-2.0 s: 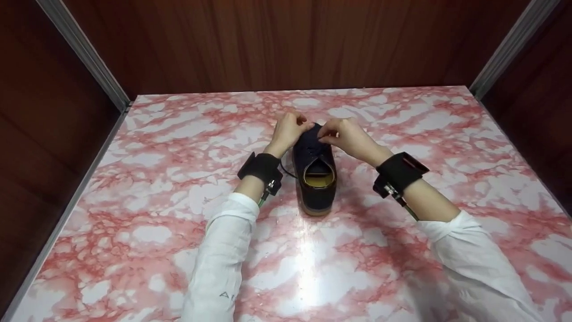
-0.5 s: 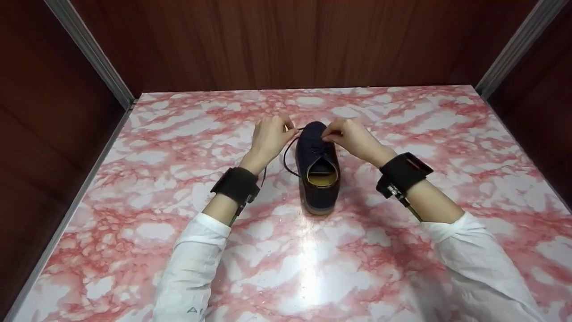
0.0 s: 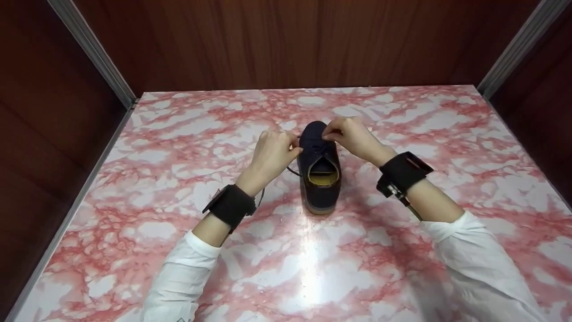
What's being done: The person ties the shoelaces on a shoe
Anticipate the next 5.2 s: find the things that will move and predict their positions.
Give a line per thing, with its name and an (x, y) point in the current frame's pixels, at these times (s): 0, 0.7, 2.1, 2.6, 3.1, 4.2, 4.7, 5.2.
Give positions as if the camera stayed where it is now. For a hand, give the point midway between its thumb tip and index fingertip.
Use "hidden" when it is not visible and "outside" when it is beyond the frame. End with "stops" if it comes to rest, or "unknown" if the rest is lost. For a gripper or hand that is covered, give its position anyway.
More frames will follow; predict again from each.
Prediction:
dark shoelace: (315, 148) (317, 149) (322, 152) stops
left hand: (304, 147) (329, 173) (360, 196) (365, 199) (348, 166) (324, 146) stops
right hand: (328, 135) (328, 136) (328, 140) (327, 141) (328, 139) (322, 138) (316, 138) (312, 138)

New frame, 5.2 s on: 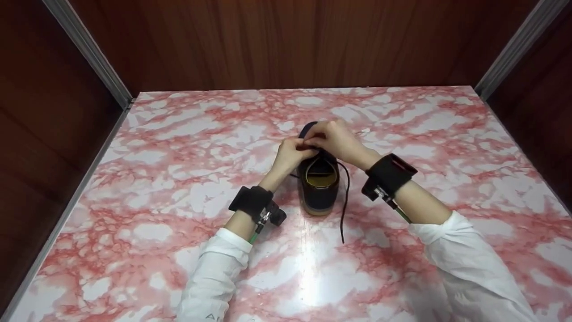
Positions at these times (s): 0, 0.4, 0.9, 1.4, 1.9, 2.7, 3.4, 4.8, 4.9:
right hand: (310, 139) (313, 135) (324, 122) (349, 111) (357, 126) (347, 148) (346, 159) (337, 150) (336, 151)

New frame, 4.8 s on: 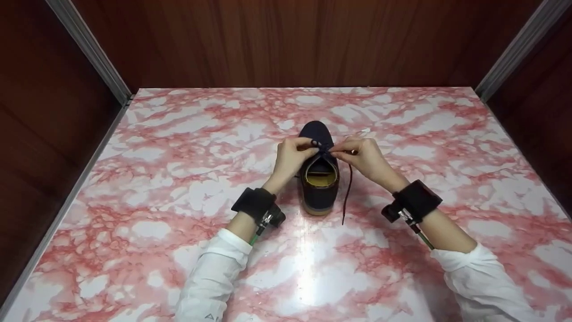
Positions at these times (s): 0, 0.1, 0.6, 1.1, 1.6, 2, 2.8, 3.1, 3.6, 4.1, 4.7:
right hand: (337, 150) (336, 150) (337, 148) (334, 148) (328, 151) (328, 150) (329, 149) (332, 152) (329, 148) (339, 131) (326, 140)

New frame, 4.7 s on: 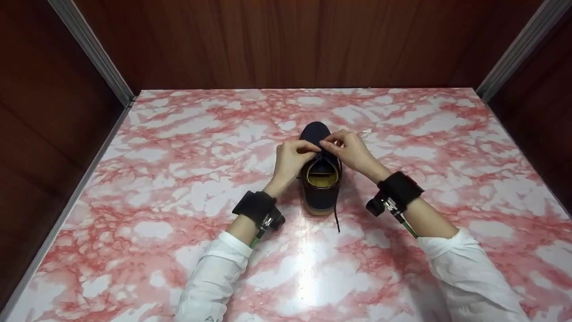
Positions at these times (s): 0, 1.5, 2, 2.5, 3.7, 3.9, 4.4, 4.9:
left hand: (321, 147) (323, 147) (314, 147) (315, 141) stops
right hand: (327, 141) (330, 138) (334, 137) (332, 134) (336, 136) (337, 135) stops

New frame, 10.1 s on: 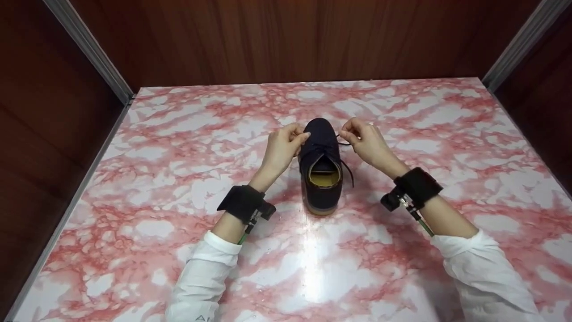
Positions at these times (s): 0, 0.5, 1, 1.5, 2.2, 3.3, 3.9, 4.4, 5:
left hand: (311, 133) (311, 147) (306, 152) (308, 150) (305, 156) (293, 168) (291, 172) (290, 173) (293, 168)
right hand: (346, 131) (346, 132) (346, 134) (349, 131) (353, 133) (357, 138) stops

